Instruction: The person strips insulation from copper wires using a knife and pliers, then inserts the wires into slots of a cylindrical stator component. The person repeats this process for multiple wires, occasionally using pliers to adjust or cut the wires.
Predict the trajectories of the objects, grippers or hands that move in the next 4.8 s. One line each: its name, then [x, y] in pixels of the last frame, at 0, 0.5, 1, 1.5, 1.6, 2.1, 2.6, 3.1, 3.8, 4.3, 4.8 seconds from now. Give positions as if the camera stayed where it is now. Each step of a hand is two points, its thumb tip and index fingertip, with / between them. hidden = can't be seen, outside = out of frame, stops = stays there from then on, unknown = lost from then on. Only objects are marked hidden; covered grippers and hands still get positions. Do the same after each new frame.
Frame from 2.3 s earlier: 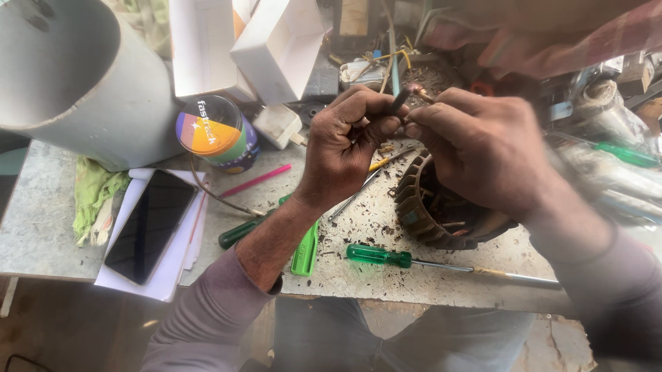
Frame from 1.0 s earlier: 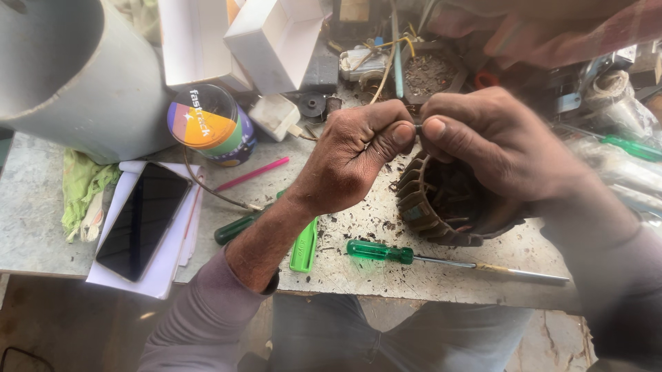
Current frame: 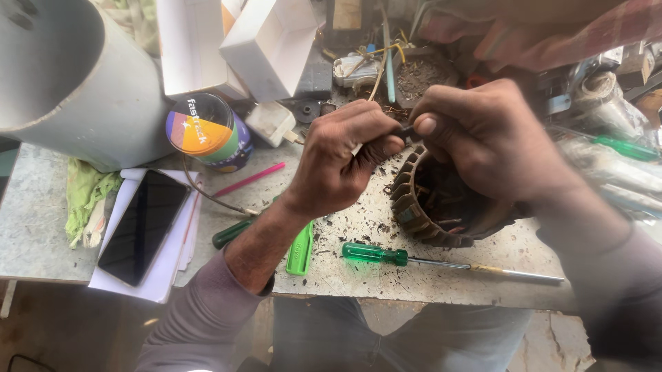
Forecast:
short dark copper wire bundle: [407, 131] [400, 126] [400, 126] [404, 107] [402, 103] [400, 111] [394, 118] [397, 110] [399, 117] [401, 114] [407, 125]
left hand: [406, 143]/[400, 142] [399, 128]/[388, 122] [385, 119]/[393, 148] [400, 127]/[402, 92] [394, 116]/[395, 96] [394, 121]/[393, 107] [387, 117]/[398, 127] [402, 118]/[390, 105] [389, 121]/[399, 119] [392, 123]/[405, 121] [389, 131]/[405, 132]
right hand: [417, 124]/[420, 132] [412, 125]/[412, 134] [420, 111]/[411, 111] [422, 98]/[414, 105] [421, 104]/[412, 96] [413, 108]/[407, 98] [408, 113]/[401, 108] [409, 110]/[411, 103] [402, 116]/[404, 100] [410, 99]/[421, 99] [425, 99]/[420, 109]

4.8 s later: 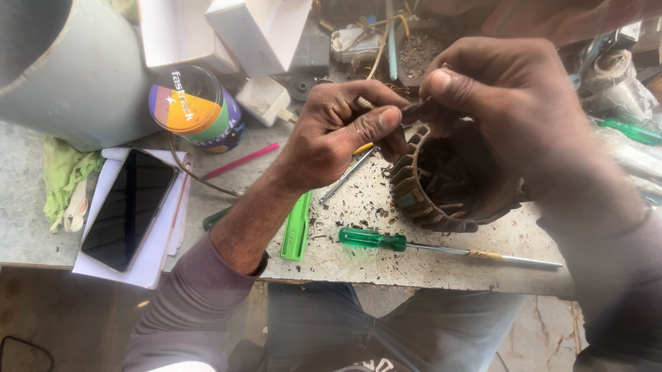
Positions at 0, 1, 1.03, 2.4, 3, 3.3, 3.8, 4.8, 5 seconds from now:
short dark copper wire bundle: [410, 109] [405, 110] [403, 109] [409, 105] [409, 102] [404, 89] [408, 85] hidden hidden
left hand: [390, 114]/[407, 116] [405, 118]/[399, 110] [403, 116]/[400, 113] [399, 124]/[408, 110] [400, 111]/[405, 101] [389, 96]/[387, 92] [384, 91]/[403, 109] [410, 94]/[395, 60] [432, 103]/[413, 84]
right hand: [429, 80]/[423, 91] [407, 104]/[414, 98] [406, 105]/[413, 99] [424, 96]/[416, 79] [429, 101]/[421, 94] [428, 105]/[414, 78] [424, 78]/[426, 71] outside outside

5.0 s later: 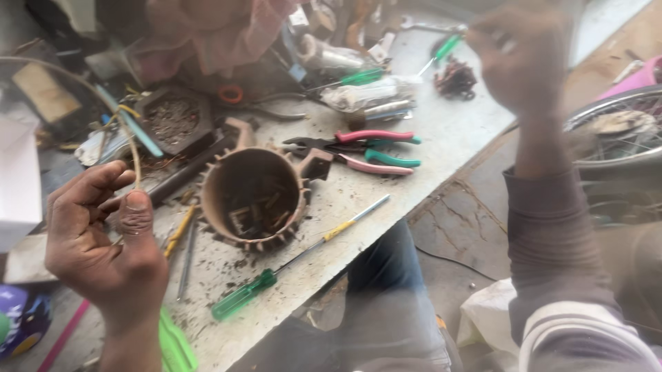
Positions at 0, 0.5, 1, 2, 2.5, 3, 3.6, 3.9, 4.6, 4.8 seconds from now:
bent sleeved copper wire bundle: hidden hidden hidden [236, 211] [138, 186] [122, 180] [107, 184] [128, 198] [126, 200] [140, 206]
left hand: [137, 185]/[116, 176] [164, 184]/[150, 197] [135, 193]/[109, 164] [139, 194]/[132, 184] [139, 209]/[140, 178] [92, 204]/[126, 186] [109, 197]/[121, 197] [97, 195]/[122, 201] [138, 200]/[114, 195] [137, 209]/[122, 197]
right hand: [473, 30]/[470, 26] [500, 50]/[501, 39] [313, 140]/[298, 131] [240, 193]/[231, 187] [168, 188]/[139, 172] [130, 171]/[107, 158] [122, 179]/[70, 162] [130, 173]/[75, 157] [146, 192]/[119, 191] [158, 202]/[133, 196]

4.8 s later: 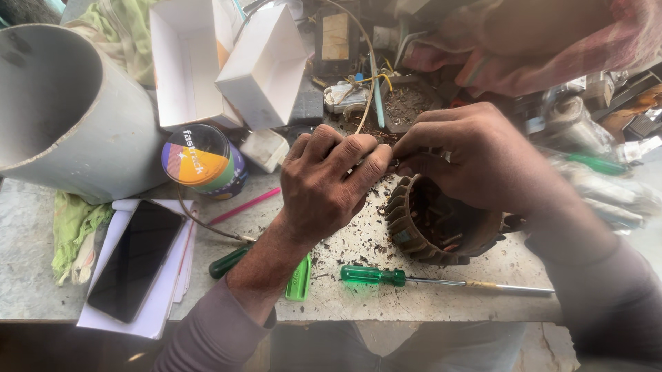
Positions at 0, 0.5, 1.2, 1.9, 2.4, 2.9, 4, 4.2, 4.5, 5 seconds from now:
bent sleeved copper wire bundle: [394, 163] [387, 162] [386, 162] [388, 154] [393, 165] [388, 157] [381, 130] [380, 144] [391, 174] [377, 138]
left hand: [390, 164]/[389, 149] [386, 159]/[375, 154] [393, 166]/[381, 167] [396, 171]/[386, 167] [388, 170]/[389, 164] [384, 164]/[379, 148] [380, 147]/[365, 161] [385, 155]/[367, 160] [390, 170]/[370, 164] [372, 146]/[363, 166]
right hand: [405, 168]/[397, 154] [397, 162]/[395, 153] [394, 162]/[394, 155] [399, 146]/[401, 147] [409, 161]/[408, 178] [400, 150]/[399, 172] [384, 153]/[387, 146] [385, 164]/[390, 155] [407, 179]/[382, 168] [406, 173]/[385, 160]

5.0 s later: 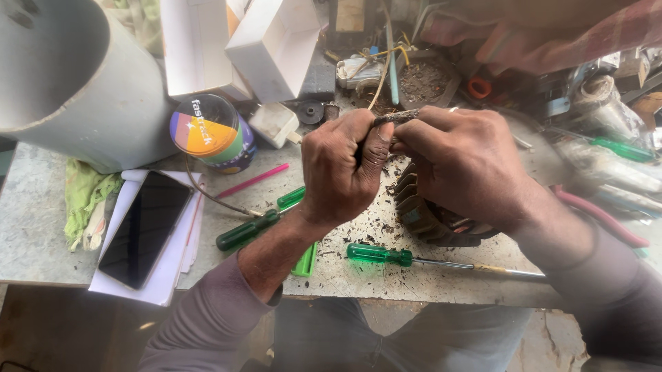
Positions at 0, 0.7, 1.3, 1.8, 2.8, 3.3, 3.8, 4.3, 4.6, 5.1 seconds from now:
bent sleeved copper wire bundle: [396, 117] [415, 116] [417, 113] [404, 110] [407, 126] [430, 140] [440, 157] [440, 147] [440, 145] [459, 176]
pink-handled pliers: [590, 210] [590, 210] [590, 210] [590, 210] [590, 210] [585, 220] outside outside outside [544, 242]
left hand: [391, 125]/[380, 146] [403, 132]/[404, 125] [405, 132]/[403, 117] [401, 139]/[409, 121] [405, 135]/[406, 151] [431, 162]/[436, 153] [433, 166]/[441, 158] [434, 169]/[443, 158] [434, 169]/[441, 154] [453, 198]/[457, 185]
right hand: [424, 156]/[403, 140] [434, 105]/[437, 99] [445, 107]/[435, 93] [438, 129]/[439, 116] outside [559, 227]/[589, 204] outside outside [591, 258]/[595, 203] [539, 250]/[546, 196]

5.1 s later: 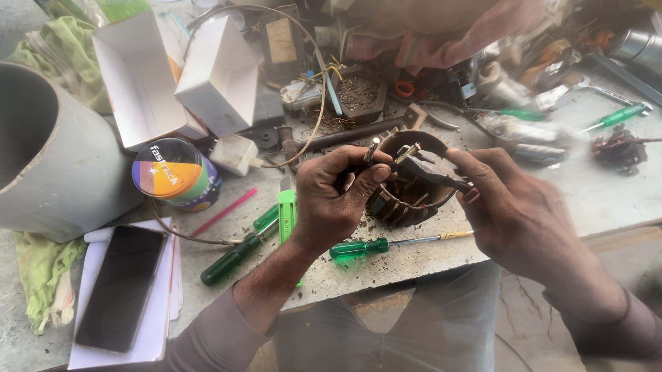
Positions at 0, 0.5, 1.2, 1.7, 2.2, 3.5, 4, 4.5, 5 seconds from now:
bent sleeved copper wire bundle: [385, 154] [390, 177] [389, 179] [384, 179] [391, 180] [387, 189] [388, 177] [388, 166] [384, 171]
left hand: [385, 172]/[386, 162] [398, 187]/[399, 181] [405, 192]/[398, 182] [395, 190]/[403, 180] [398, 190]/[407, 182] [389, 187]/[390, 178] [382, 192]/[391, 179] [378, 179]/[378, 168] [380, 182]/[387, 195]
right hand: [461, 197]/[451, 153] [459, 197]/[462, 166] [455, 177]/[455, 162] [466, 173]/[458, 159] [476, 166]/[463, 148] [468, 162]/[460, 156] [469, 178]/[456, 155] [453, 176]/[463, 150] [468, 163]/[455, 150]

